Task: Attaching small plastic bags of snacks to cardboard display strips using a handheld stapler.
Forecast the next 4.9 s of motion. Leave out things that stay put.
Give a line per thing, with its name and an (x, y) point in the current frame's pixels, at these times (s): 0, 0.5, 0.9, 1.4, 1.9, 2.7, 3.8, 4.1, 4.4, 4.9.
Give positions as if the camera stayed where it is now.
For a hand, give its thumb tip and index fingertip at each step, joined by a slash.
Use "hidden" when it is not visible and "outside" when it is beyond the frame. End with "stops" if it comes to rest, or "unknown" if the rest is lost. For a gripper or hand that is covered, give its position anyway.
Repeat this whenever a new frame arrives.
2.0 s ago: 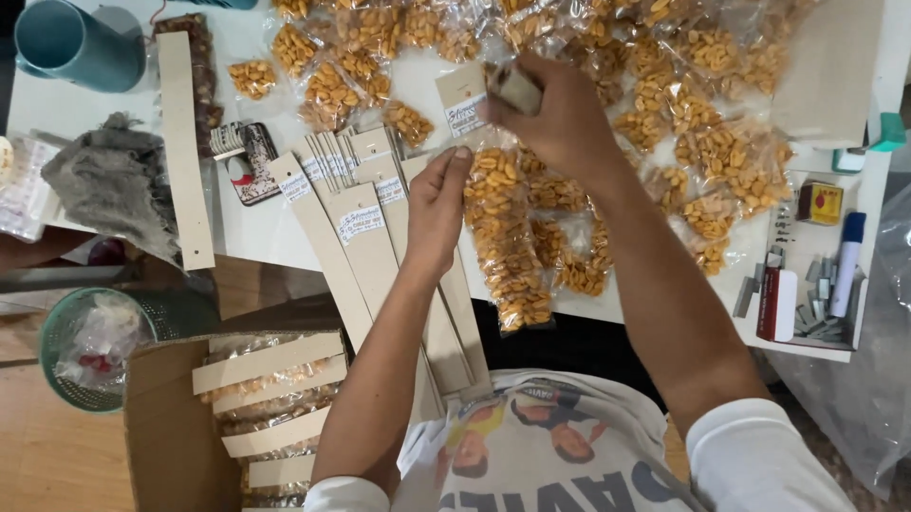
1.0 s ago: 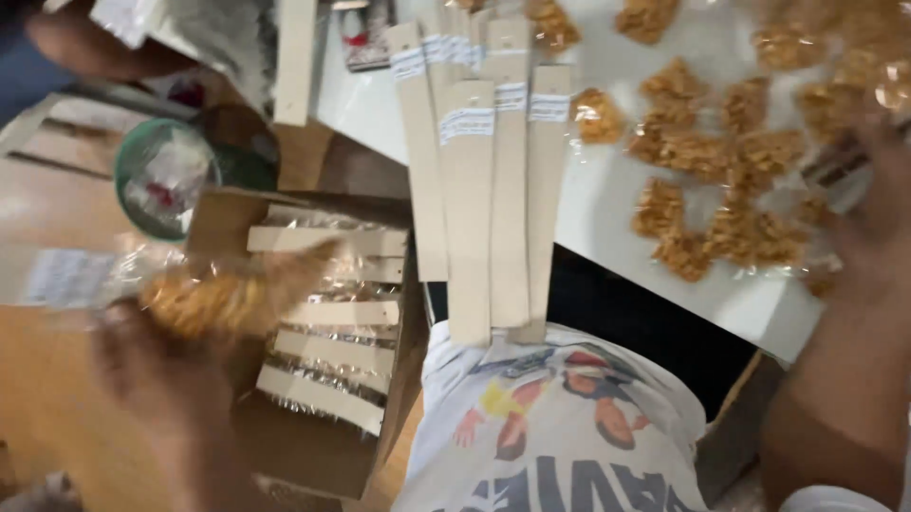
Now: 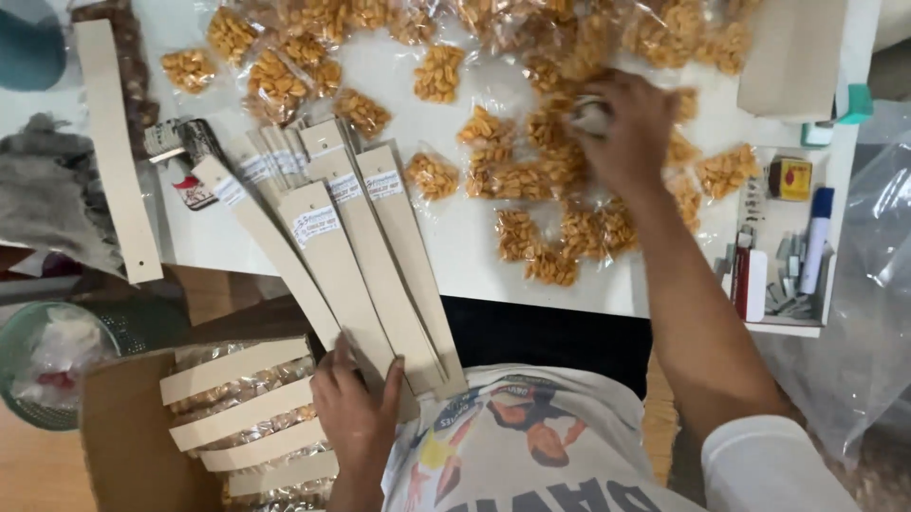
handheld stapler: (591, 117) (591, 227) (613, 275) (551, 227) (508, 210) (505, 160) (517, 124) (495, 150) (497, 225) (481, 262)
labelled cardboard display strip: hidden hidden (334, 209) (337, 225) (414, 95) (478, 97) (421, 73) (435, 109) (365, 111) (421, 91)
stack of labelled cardboard strips: (356, 270) (359, 277) (399, 259) (389, 257) stops
small bag of orange snacks: hidden hidden hidden hidden (458, 258) hidden (476, 211) (474, 241) (442, 235) (456, 224)
left hand: (403, 364)/(338, 336) (366, 310)/(300, 294) (396, 301)/(340, 275) (347, 335)/(341, 342) (418, 222)/(446, 247) (472, 216)/(445, 166) (451, 186)/(465, 220) (447, 220)/(463, 226) (416, 209)/(414, 195) (441, 191)/(456, 187)
right hand: (562, 117)/(584, 85) (555, 222)/(556, 212) (570, 261)/(582, 251) (530, 218)/(545, 204) (485, 225)/(492, 194) (521, 94)/(471, 123) (492, 87)/(464, 104) (462, 191)/(477, 169) (492, 192)/(498, 190) (455, 236)/(471, 227)

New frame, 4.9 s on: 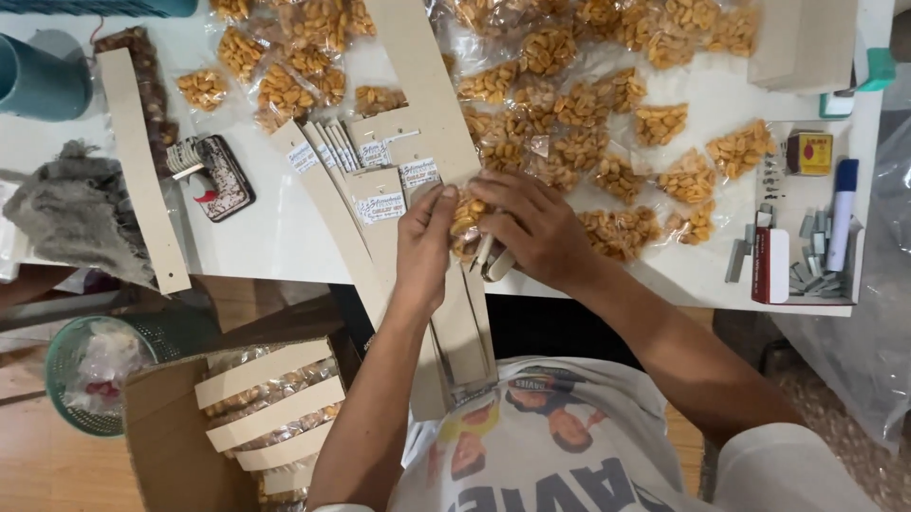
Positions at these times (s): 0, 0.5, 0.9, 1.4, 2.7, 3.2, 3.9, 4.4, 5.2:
handheld stapler: (492, 256) (634, 136) (623, 142) (606, 151) (543, 166) (513, 144) (556, 138) (549, 139) (536, 139)
labelled cardboard display strip: (424, 92) (409, 96) (398, 103) (401, 101) (413, 96) (456, 101) (517, 148) (480, 114) (491, 127)
small bag of orange snacks: (467, 220) (469, 231) (473, 238) (471, 230) hidden hidden hidden hidden hidden
small bag of orange snacks: hidden hidden hidden (569, 237) (479, 222) hidden hidden hidden hidden
small bag of orange snacks: hidden hidden hidden hidden hidden (484, 208) (530, 227) hidden hidden
small bag of orange snacks: hidden hidden hidden hidden hidden hidden hidden (486, 194) (502, 218)
left hand: (450, 189)/(465, 185) (433, 187)/(458, 188) (445, 207)/(451, 206) (445, 201)/(448, 199) (451, 194)/(442, 190) (439, 179)/(473, 184) (504, 215)/(520, 213) (487, 178)/(494, 179) (484, 194)/(497, 213)
right hand: (466, 232)/(481, 222) (589, 152)/(603, 137) (635, 131)/(585, 117) (562, 172)/(562, 173) (531, 184)/(556, 154) (486, 169)/(501, 139) (540, 113)/(522, 123) (499, 202)/(499, 202) (534, 101)/(517, 116)

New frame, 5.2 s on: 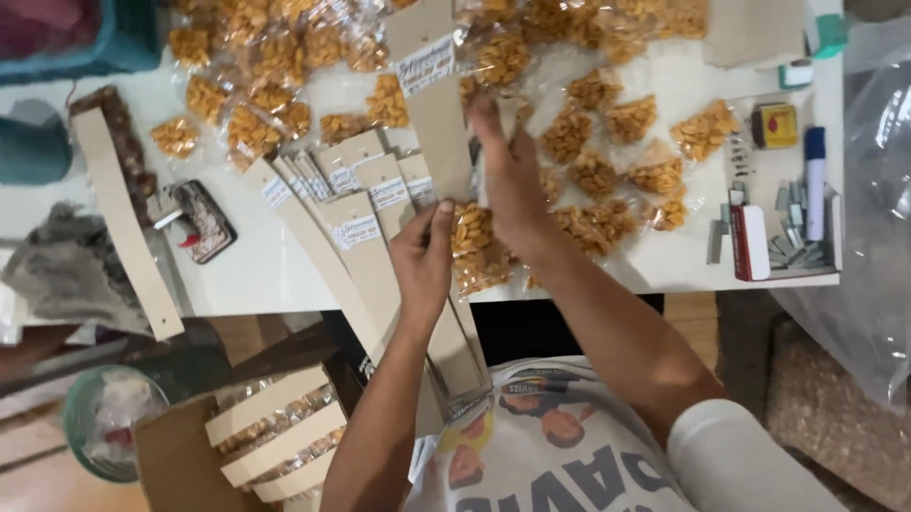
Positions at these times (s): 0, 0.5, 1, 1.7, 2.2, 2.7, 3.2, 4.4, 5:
handheld stapler: (487, 149) (623, 173) (525, 166) (509, 135) (660, 62) (498, 113) (541, 96) (497, 149) (494, 114)
labelled cardboard display strip: (444, 142) (450, 138) (445, 130) (487, 149) (443, 149) (453, 143) (484, 155) (466, 151) (456, 157)
small bag of orange snacks: hidden hidden (482, 215) (497, 236) (475, 208) hidden hidden hidden hidden
small bag of orange snacks: hidden hidden hidden hidden hidden (477, 199) (499, 211) hidden hidden
left hand: (450, 206)/(466, 223) (458, 195)/(465, 193) (441, 190)/(444, 178) (486, 212)/(498, 204) (439, 181)/(441, 172) (448, 176)/(462, 200) (470, 188)/(483, 184) (444, 169)/(457, 160) (457, 189)/(462, 160)
right hand: (477, 114)/(467, 129) (594, 182)/(610, 134) (521, 185)/(509, 171) (512, 79)/(472, 130) (616, 93)/(632, 63) (466, 137)/(474, 111) (535, 74)/(510, 92) (493, 180)/(470, 129) (463, 148)/(474, 97)

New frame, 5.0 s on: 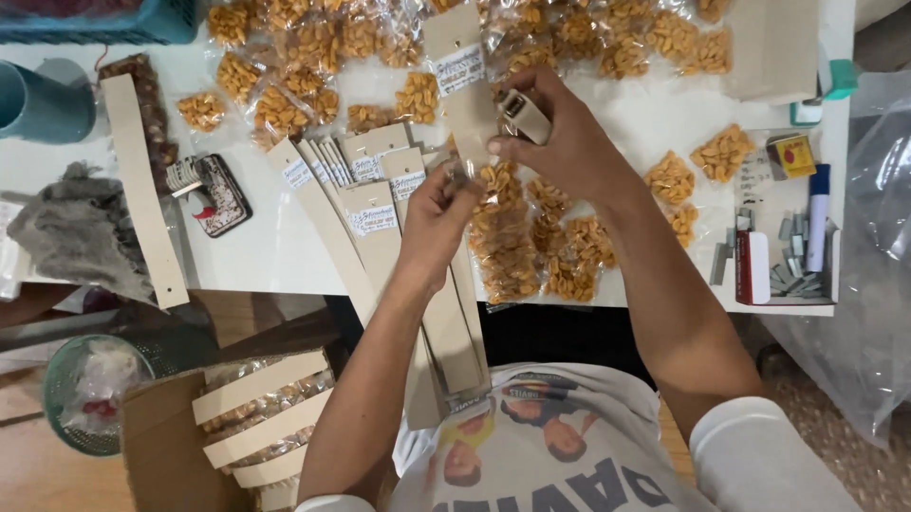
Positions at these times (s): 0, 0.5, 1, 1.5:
handheld stapler: (524, 115) (500, 105) (544, 246) (548, 248)
labelled cardboard display strip: (481, 154) (496, 174) (404, 161) (408, 183)
small bag of orange snacks: (497, 183) (501, 199) (418, 178) (403, 175)
left hand: (479, 184)/(486, 157) (482, 181)/(475, 204) (386, 157)/(378, 147) (378, 158)/(364, 169)
right hand: (491, 145)/(506, 97) (509, 49)/(466, 97) (515, 221)/(532, 224) (524, 274)/(519, 248)

